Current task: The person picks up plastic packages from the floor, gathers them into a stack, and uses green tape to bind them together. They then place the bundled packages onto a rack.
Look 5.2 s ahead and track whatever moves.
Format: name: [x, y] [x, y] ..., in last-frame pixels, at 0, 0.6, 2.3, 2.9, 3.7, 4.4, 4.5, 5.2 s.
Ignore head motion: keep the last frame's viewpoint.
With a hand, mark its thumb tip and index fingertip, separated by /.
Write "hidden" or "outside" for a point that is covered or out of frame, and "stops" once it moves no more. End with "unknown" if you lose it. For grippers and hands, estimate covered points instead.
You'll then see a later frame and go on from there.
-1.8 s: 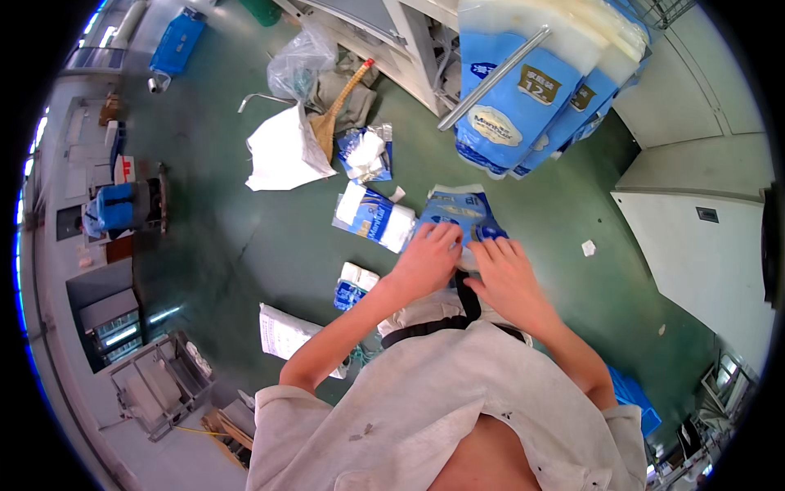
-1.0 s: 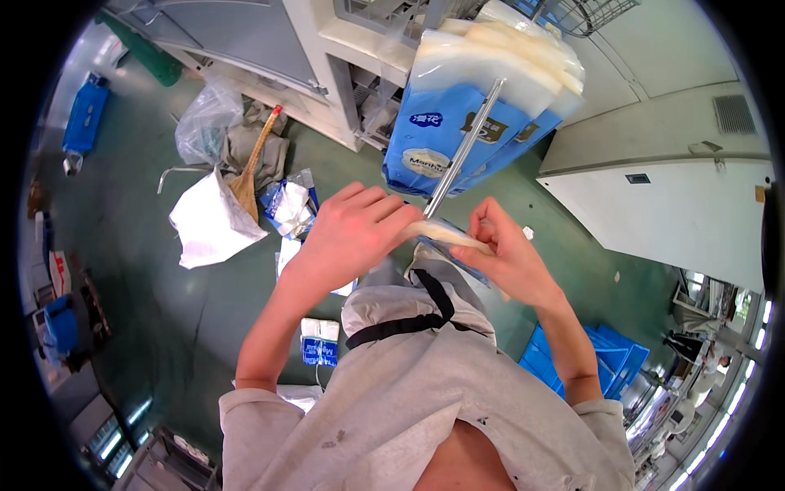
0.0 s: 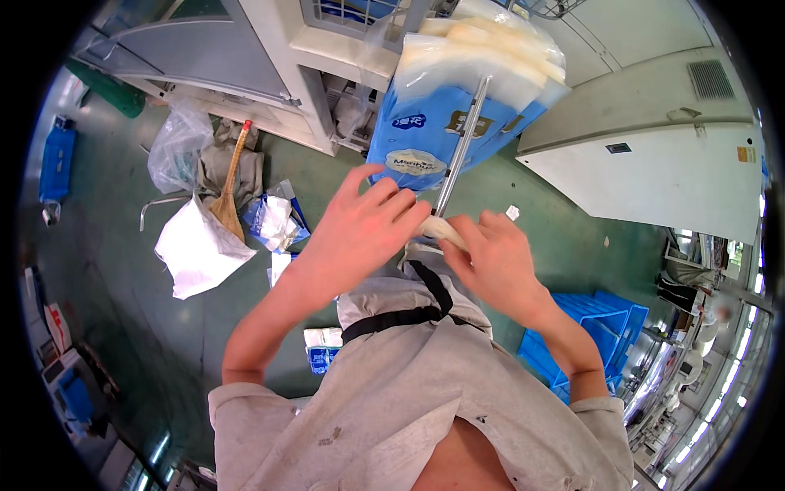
stack of blue plastic packaging bags: [439, 231] [444, 209] [420, 55] [420, 55] hidden hidden hidden hidden
bundle of blue and white plastic packaging bags: [323, 350] [323, 350] [323, 350] [323, 350] [330, 345] [388, 326] [389, 324] [380, 318]
green binding strap: hidden hidden [326, 355] [326, 355] [334, 348] [388, 325] [390, 325] [381, 316]
left hand: [407, 232]/[415, 211] [412, 206]/[422, 186] [412, 390]/[412, 387] [374, 373]/[370, 371] [333, 346]/[330, 354] [395, 325]/[389, 323] [400, 326]/[392, 323] [393, 331]/[379, 332]
right hand: [447, 244]/[456, 236] [449, 222]/[464, 215] [465, 256]/[465, 244] [426, 318]/[429, 313] [398, 307]/[398, 298] [395, 314]/[392, 315] [399, 314]/[395, 313] [392, 319]/[388, 318]

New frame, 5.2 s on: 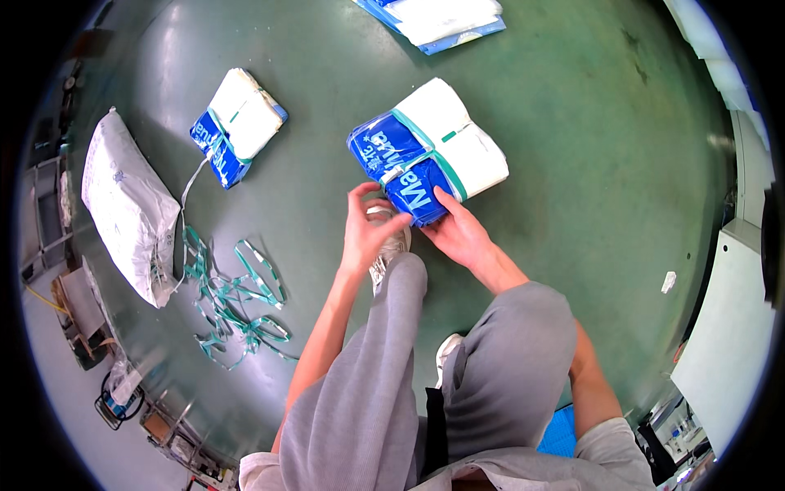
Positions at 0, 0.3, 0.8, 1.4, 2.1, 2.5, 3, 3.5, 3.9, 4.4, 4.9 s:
bundle of blue and white plastic packaging bags: [426, 152] [431, 153] [443, 166] [456, 154] [480, 173] stops
green binding strap: [430, 151] [435, 152] [443, 169] [460, 169] [484, 166] [478, 159] [480, 163] [474, 158] stops
left hand: [406, 214]/[374, 185] [415, 215]/[394, 201] [399, 196]/[392, 183] [422, 169]/[402, 146] [440, 211]/[457, 190] [467, 179]/[464, 157] [478, 170]/[469, 156] [464, 145]/[460, 156] [455, 140]/[450, 155] [469, 162]/[460, 167] [471, 145]/[457, 164]
right hand: [438, 190]/[424, 186] [454, 181]/[432, 174] [460, 204]/[460, 196] [473, 210]/[478, 186] [537, 214]/[537, 208] [484, 168]/[492, 161] [482, 172]/[488, 171] [478, 171]/[485, 170] [476, 176]/[481, 181] stops

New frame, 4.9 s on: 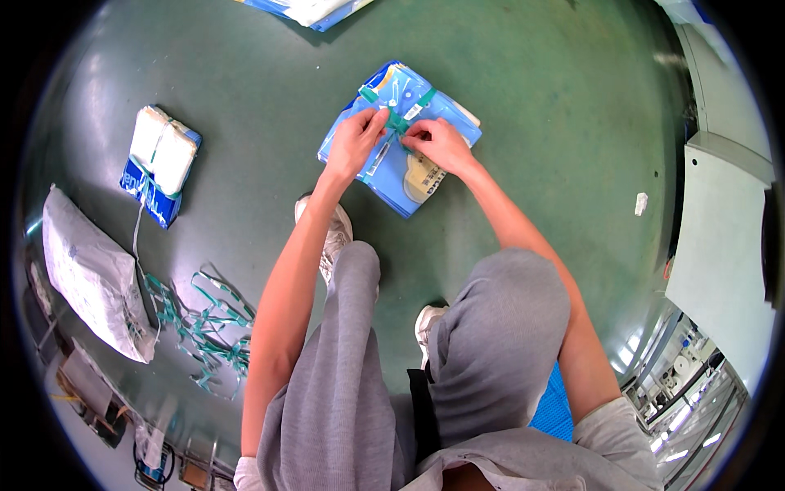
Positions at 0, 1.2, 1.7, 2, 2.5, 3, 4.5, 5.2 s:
bundle of blue and white plastic packaging bags: [400, 139] [403, 139] [400, 142] [399, 141] [406, 143] [410, 128] [408, 116] [384, 108]
green binding strap: [397, 123] [392, 122] [392, 120] [394, 121] [429, 126] [432, 31] hidden hidden
left hand: [387, 112]/[378, 135] [372, 92]/[360, 99] [357, 104]/[344, 95] [385, 179]/[376, 154] [416, 170]/[385, 118] [420, 175]/[426, 180] [389, 154]/[395, 115] [351, 79]/[326, 69]
right hand: [404, 144]/[410, 141] [401, 158]/[406, 144] [403, 149]/[411, 126] [408, 150]/[419, 152] [469, 147]/[506, 180] outside [457, 138]/[442, 123] [438, 169]/[437, 166]

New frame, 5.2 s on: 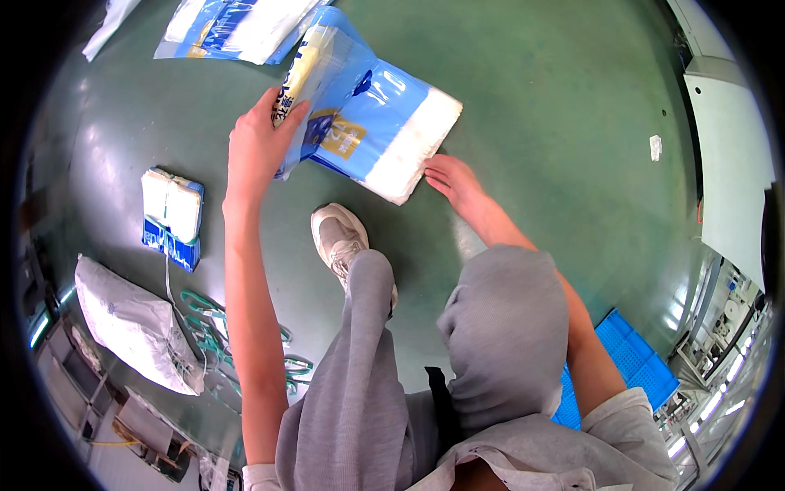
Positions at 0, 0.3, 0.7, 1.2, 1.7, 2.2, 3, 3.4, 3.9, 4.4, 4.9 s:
bundle of blue and white plastic packaging bags: [358, 117] [359, 116] [365, 110] [361, 120] [348, 111] [340, 110] [331, 143] [336, 140] [334, 141] [328, 143] [335, 144]
left hand: [306, 103]/[285, 100] [316, 101]/[294, 104] [329, 101]/[305, 108] [323, 107]/[299, 106] [281, 94]/[256, 85] [272, 95]/[256, 80] [251, 156]/[226, 146] [370, 159]/[370, 153] [409, 175]/[390, 153] [381, 180]/[357, 173] [327, 156]/[326, 151]
right hand: [429, 161]/[430, 157] [431, 151]/[432, 148] [317, 144]/[322, 129] [366, 153]/[370, 153] [419, 170]/[423, 168] [412, 159]/[418, 155] [422, 159]/[424, 149] [417, 160]/[420, 147] [418, 155]/[419, 147] [398, 168]/[395, 167] [414, 165]/[417, 173]

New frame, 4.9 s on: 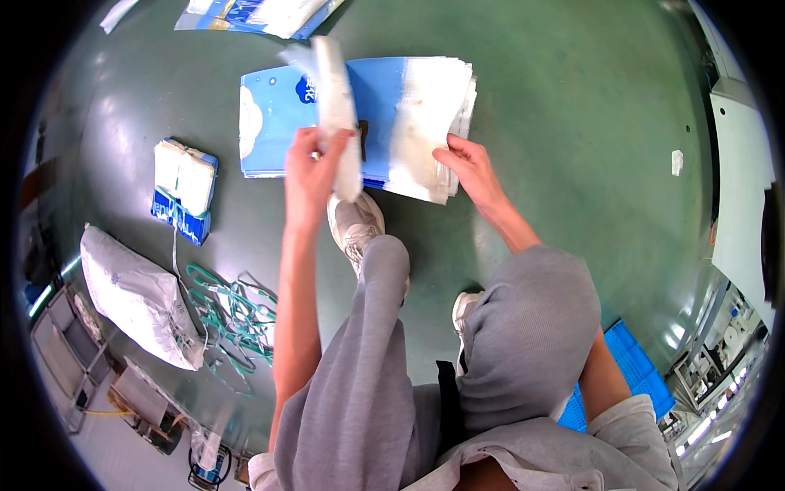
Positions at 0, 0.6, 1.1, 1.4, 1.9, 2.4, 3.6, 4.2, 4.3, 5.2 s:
bundle of blue and white plastic packaging bags: [356, 125] [351, 125] [354, 132] [354, 129] [332, 134] [347, 126] [348, 131] [343, 128] [347, 125] [353, 133]
left hand: [347, 136]/[346, 132] [403, 169]/[370, 156] [267, 143]/[271, 141] [341, 142]/[336, 144] [397, 168]/[369, 158] [373, 158]/[362, 156] [337, 155]/[328, 149] [379, 147]/[369, 145] [392, 153]/[375, 148] [373, 164]/[361, 161]
right hand: [437, 153]/[439, 162] [406, 178]/[404, 170] [442, 153]/[433, 146] [425, 152]/[434, 162] [397, 194]/[387, 166] [398, 177]/[396, 157] [394, 176]/[389, 165] [390, 175]/[387, 170] [390, 184]/[390, 174] [398, 176]/[398, 163]

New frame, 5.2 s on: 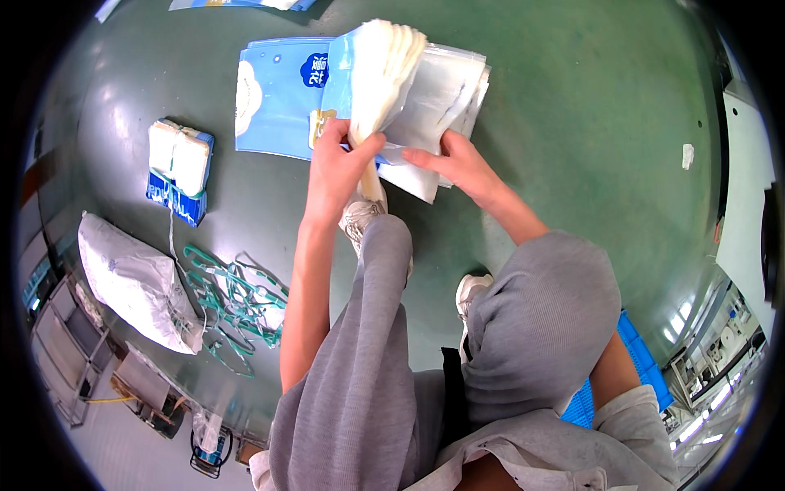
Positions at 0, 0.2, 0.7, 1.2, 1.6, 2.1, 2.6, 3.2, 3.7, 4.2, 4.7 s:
bundle of blue and white plastic packaging bags: [358, 104] [362, 107] [359, 97] [351, 102] [349, 102] [353, 95] [346, 99] [279, 110] hidden hidden hidden
left hand: [379, 137]/[365, 134] [328, 123]/[323, 120] [390, 131]/[374, 127] [427, 160]/[405, 136] [394, 140]/[391, 131] [394, 126]/[378, 89] [359, 128]/[344, 68] [269, 126]/[238, 33] unknown
right hand: [406, 150]/[405, 137] [441, 128]/[442, 120] [398, 122]/[391, 104] [420, 130]/[418, 109] [411, 130]/[413, 97] [422, 121]/[416, 92] [375, 99]/[350, 90] [279, 22]/[257, 46] unknown

